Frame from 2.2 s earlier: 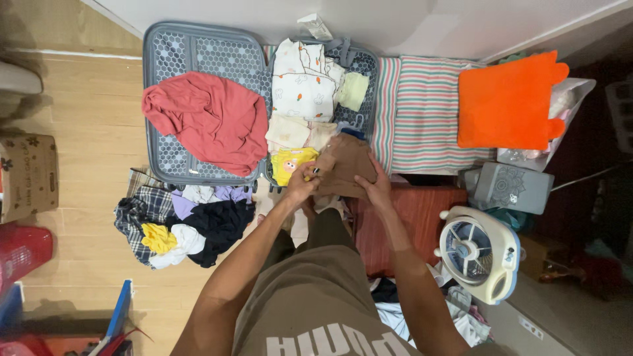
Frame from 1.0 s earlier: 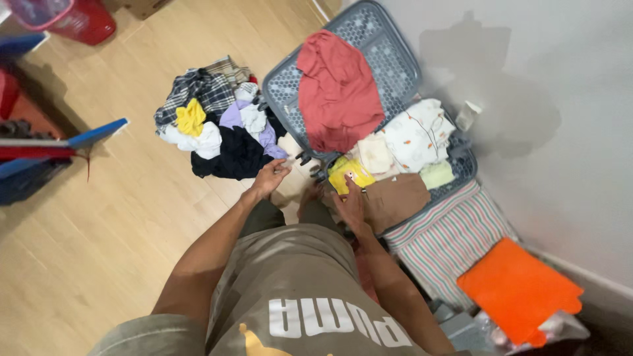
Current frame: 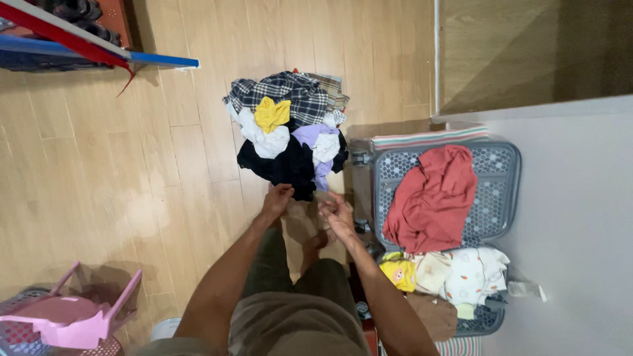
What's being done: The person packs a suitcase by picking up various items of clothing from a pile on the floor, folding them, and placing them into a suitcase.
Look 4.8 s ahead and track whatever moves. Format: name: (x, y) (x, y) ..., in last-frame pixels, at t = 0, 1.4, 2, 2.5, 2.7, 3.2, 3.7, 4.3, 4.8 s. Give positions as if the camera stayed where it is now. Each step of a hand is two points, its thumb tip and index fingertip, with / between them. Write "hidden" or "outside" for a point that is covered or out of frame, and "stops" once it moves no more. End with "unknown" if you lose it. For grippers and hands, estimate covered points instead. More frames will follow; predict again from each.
plain yellow garment: (271, 114) (320, 148) (353, 187) (394, 229) (406, 241) (411, 242) (423, 274) (422, 282) (419, 288)
left hand: (295, 188)/(292, 184) (311, 150)/(308, 147) (341, 184)/(335, 194) (386, 260)/(382, 259) (402, 261)/(407, 264) (427, 255)/(427, 242) (470, 303)/(470, 293) (457, 315)/(452, 316) (466, 334)/(457, 335)
right hand: (321, 206)/(327, 191) (324, 143)/(318, 143) (383, 211)/(376, 205) (437, 251)/(415, 236) (450, 261)/(438, 244) (464, 303)/(475, 292) (475, 339)/(492, 328) outside/(493, 349) (456, 346)/(463, 335)

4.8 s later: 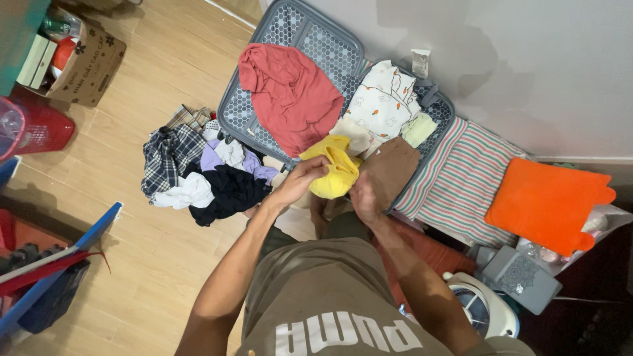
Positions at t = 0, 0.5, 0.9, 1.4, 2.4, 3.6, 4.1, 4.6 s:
plain yellow garment: (332, 167) (337, 182) (342, 189) (329, 184) (313, 169) (349, 159) (352, 150) (356, 150)
left hand: (326, 171)/(326, 178) (337, 172)/(340, 162) (346, 202)/(349, 191) (327, 183)/(330, 190) (303, 163)/(311, 160) (348, 168)/(347, 158) (347, 167)/(351, 146) (341, 161)/(347, 142)
right hand: (349, 180)/(345, 168) (344, 172)/(338, 166) (351, 160)/(348, 159) (350, 171)/(346, 163) (342, 205)/(342, 200) (355, 164)/(357, 154) (352, 160)/(359, 145) (343, 161)/(350, 143)

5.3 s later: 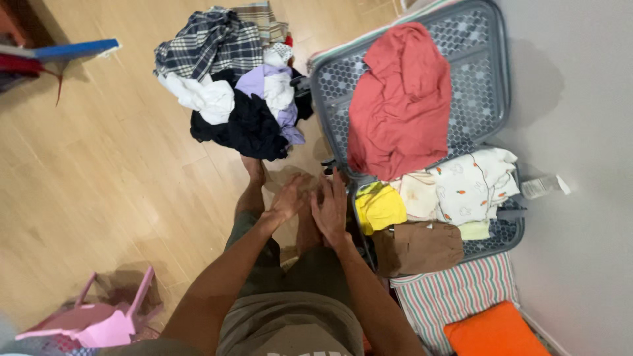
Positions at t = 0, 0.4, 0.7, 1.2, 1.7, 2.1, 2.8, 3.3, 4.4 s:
white shorts: (204, 97) (204, 97) (204, 97) (216, 104) (214, 102) (247, 124) (239, 132) (275, 158) (289, 193)
left hand: (307, 192)/(310, 174) (236, 153)/(236, 144) (216, 127)/(215, 125) (193, 92)/(186, 101) (196, 101)/(193, 93) (219, 133)/(216, 123) (224, 111)/(233, 117) (241, 152)/(249, 157) (275, 206)/(295, 188)
right hand: (313, 193)/(321, 175) (251, 159)/(254, 141) (221, 127)/(229, 117) (217, 124)/(222, 119) (218, 104)/(216, 112) (229, 89)/(218, 93) (284, 137)/(291, 131) (289, 129)/(289, 126) (331, 196)/(335, 194)

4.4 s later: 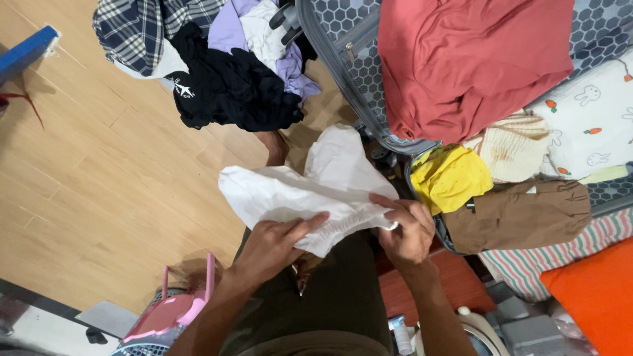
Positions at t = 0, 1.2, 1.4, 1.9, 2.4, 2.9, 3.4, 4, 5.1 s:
brown shorts: (519, 215) (519, 215) (519, 215) (501, 191) (470, 200) (548, 194) (550, 197) (458, 233) (578, 218)
white shorts: (316, 196) (509, 264) (520, 267) (552, 257) (538, 241) outside (606, 267) (549, 245) outside
left hand: (304, 248)/(322, 215) (456, 276)/(451, 246) (467, 270)/(464, 245) (455, 234)/(452, 209) (434, 223)/(431, 202) (512, 254)/(513, 213) (551, 208)/(543, 159) (410, 245)/(418, 198) (518, 204)/(554, 182)
right hand: (381, 212)/(388, 214) (459, 249)/(461, 230) (466, 239)/(468, 223) (528, 204)/(535, 201) (478, 213)/(476, 206) (539, 235)/(537, 226) (538, 258)/(540, 245) (489, 247)/(490, 225) (515, 209)/(535, 202)

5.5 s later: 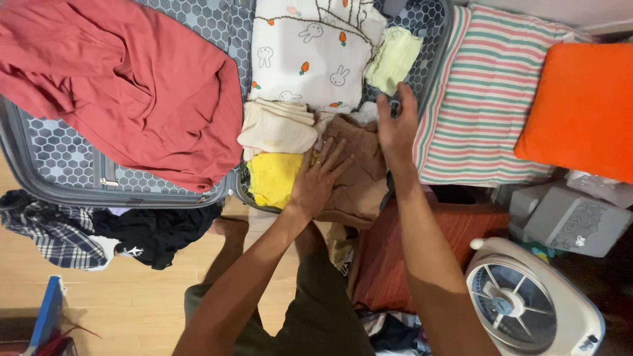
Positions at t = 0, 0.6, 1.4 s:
brown shorts: (356, 170) (344, 162) (344, 162)
pale green folded cloth: (394, 59) (384, 81) (293, 119)
left hand: (345, 186)/(355, 150) (292, 140)/(289, 112) (307, 147)/(302, 118)
right hand: (382, 95)/(401, 83) (398, 99)/(398, 84) (313, 131)/(323, 121)

